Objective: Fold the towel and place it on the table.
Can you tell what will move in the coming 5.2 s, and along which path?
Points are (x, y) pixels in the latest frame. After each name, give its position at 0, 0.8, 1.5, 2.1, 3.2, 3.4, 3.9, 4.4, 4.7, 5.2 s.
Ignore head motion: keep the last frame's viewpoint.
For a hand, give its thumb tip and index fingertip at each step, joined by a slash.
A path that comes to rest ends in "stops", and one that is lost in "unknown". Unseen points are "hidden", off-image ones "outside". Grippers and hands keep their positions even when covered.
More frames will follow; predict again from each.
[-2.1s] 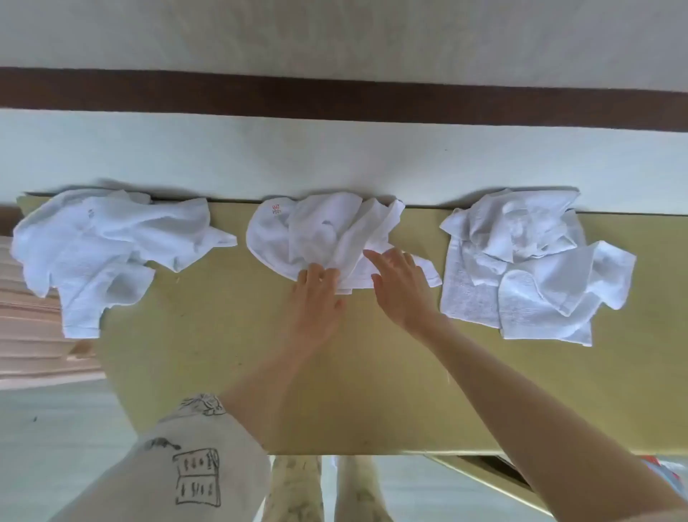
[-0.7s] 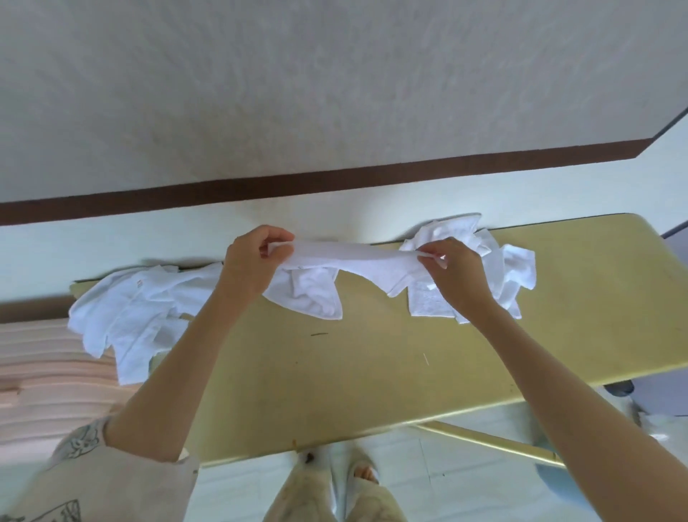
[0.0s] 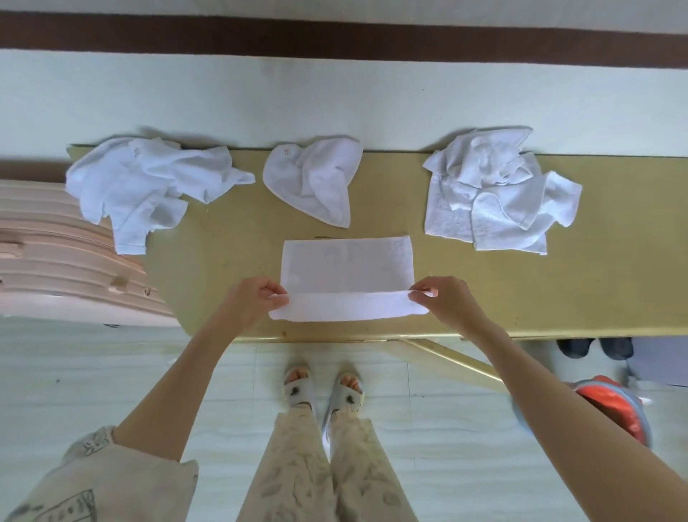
left hand: (286, 298)/(286, 297) (289, 237)/(289, 240) (287, 237)/(286, 238) (337, 236)/(336, 237) (320, 244)/(330, 238) (334, 257)/(343, 240) (310, 259)/(306, 242) (311, 256)/(296, 248) (292, 247)/(288, 250) (288, 237)/(287, 247)
right hand: (412, 291)/(409, 291) (401, 234)/(401, 236) (406, 229)/(404, 229) (370, 238)/(369, 237) (357, 259)/(359, 241) (356, 259)/(359, 239) (366, 254)/(372, 236) (367, 262)/(374, 242) stops

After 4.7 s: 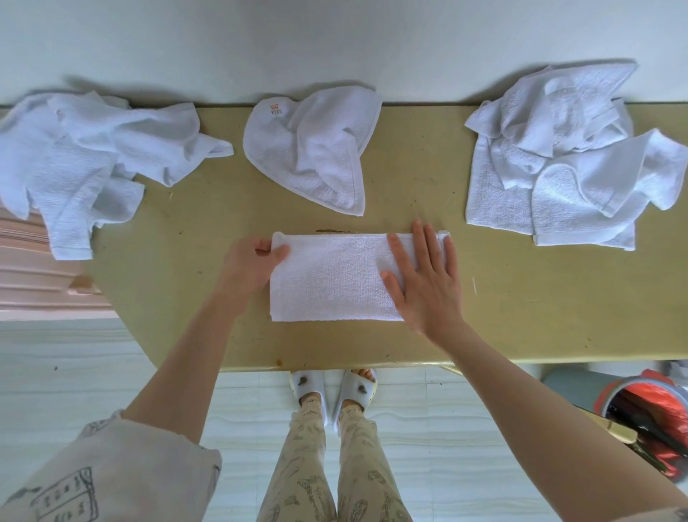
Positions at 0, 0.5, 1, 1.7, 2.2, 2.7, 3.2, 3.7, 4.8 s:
white hand towel: (353, 277) (354, 274) (356, 276) (421, 275) (415, 274) (412, 274) (421, 305) (407, 316) (392, 303)
left hand: (286, 245)/(282, 248) (280, 235)/(279, 247) (273, 241)/(269, 272) (429, 239)/(421, 240) (399, 271)/(406, 261) (393, 310)/(401, 273) (414, 282)/(395, 282) (399, 272)/(400, 260) (398, 250)/(392, 243)
right hand: (386, 268)/(396, 234) (387, 267)/(396, 235) (387, 267)/(395, 235) (452, 270)/(435, 263) (441, 257)/(440, 272) (449, 265)/(451, 266) (446, 277)/(438, 263) (453, 291)/(452, 284) (408, 304)/(418, 282)

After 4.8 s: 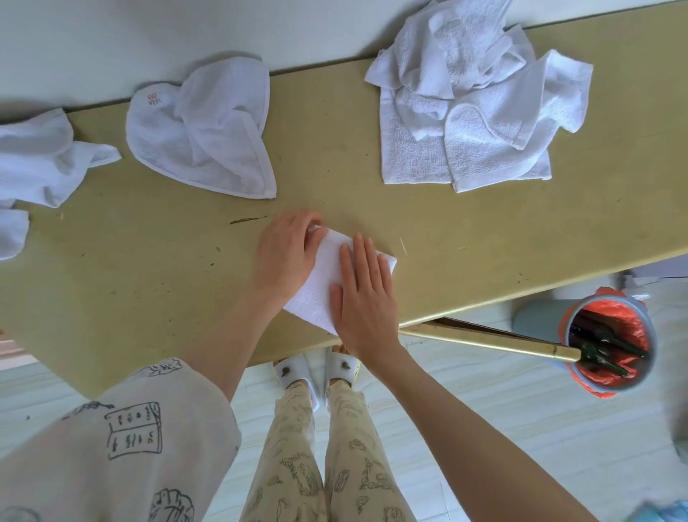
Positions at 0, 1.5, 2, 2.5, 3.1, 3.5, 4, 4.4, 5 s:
white hand towel: (326, 280) (324, 387) outside hidden hidden hidden hidden outside hidden
left hand: (319, 226)/(315, 219) (302, 391)/(301, 354) outside unknown
right hand: (341, 278)/(350, 253) (342, 332)/(355, 341) outside unknown

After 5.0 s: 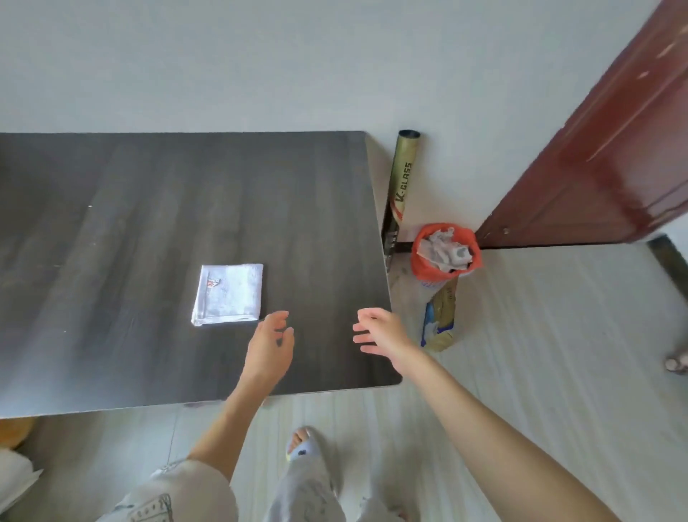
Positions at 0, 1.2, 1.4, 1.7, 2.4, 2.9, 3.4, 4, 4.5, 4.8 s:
left hand: (287, 328)/(286, 312) outside outside outside outside outside outside outside outside outside
right hand: (360, 316)/(354, 316) outside outside outside outside outside outside unknown

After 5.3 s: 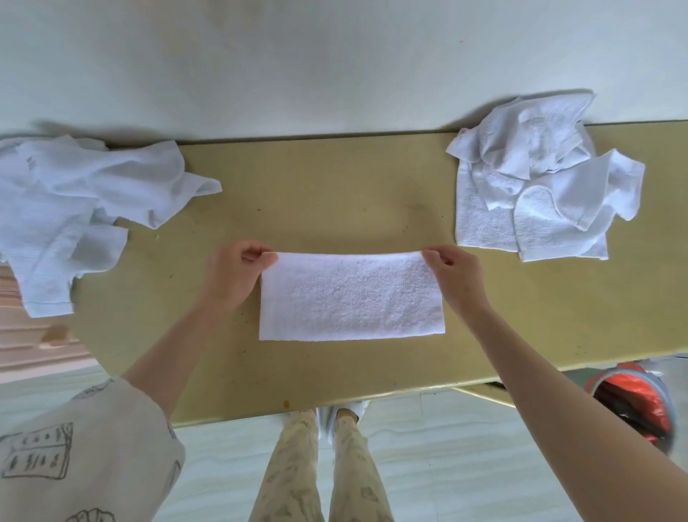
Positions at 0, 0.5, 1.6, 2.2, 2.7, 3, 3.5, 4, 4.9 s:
white hand towel: (351, 296) (351, 297) (342, 296) (343, 295) (344, 296) (343, 296) (354, 290) (391, 290) (395, 288)
left hand: (273, 253)/(273, 252) (270, 249)/(270, 249) (300, 289)/(291, 262) (291, 282)/(272, 254) (284, 269)/(265, 280) (272, 268)/(263, 293) (280, 250)/(276, 256) (418, 271)/(414, 284) (389, 296)/(408, 275)
right hand: (428, 252)/(421, 252) (427, 249)/(418, 248) (366, 286)/(376, 255) (371, 285)/(380, 255) (371, 286)/(381, 255) (371, 290)/(384, 253) (394, 281)/(395, 247) (441, 294)/(426, 290) (430, 286)/(424, 287)

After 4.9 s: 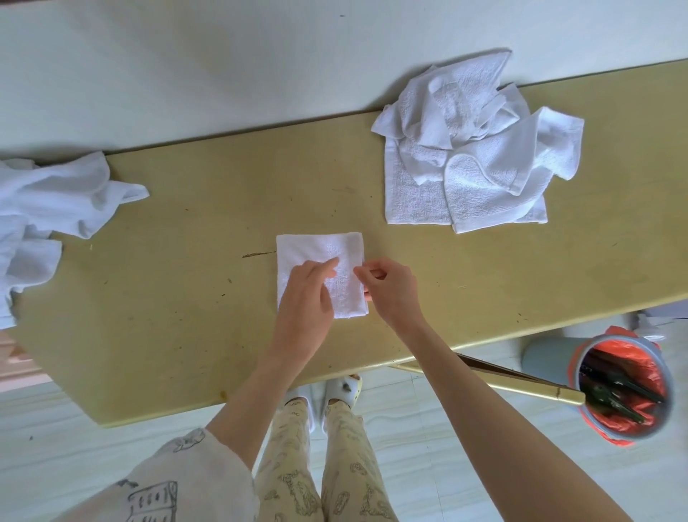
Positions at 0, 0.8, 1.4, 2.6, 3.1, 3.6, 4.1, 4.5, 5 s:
white hand towel: (323, 272) (326, 276) (321, 279) (136, 384) hidden hidden hidden hidden hidden
left hand: (313, 280)/(334, 258) (309, 295)/(315, 252) (307, 317)/(307, 257) (89, 519)/(79, 471) unknown
right hand: (359, 267)/(356, 268) (371, 278)/(364, 257) (344, 276)/(349, 237) (133, 384)/(144, 386) unknown

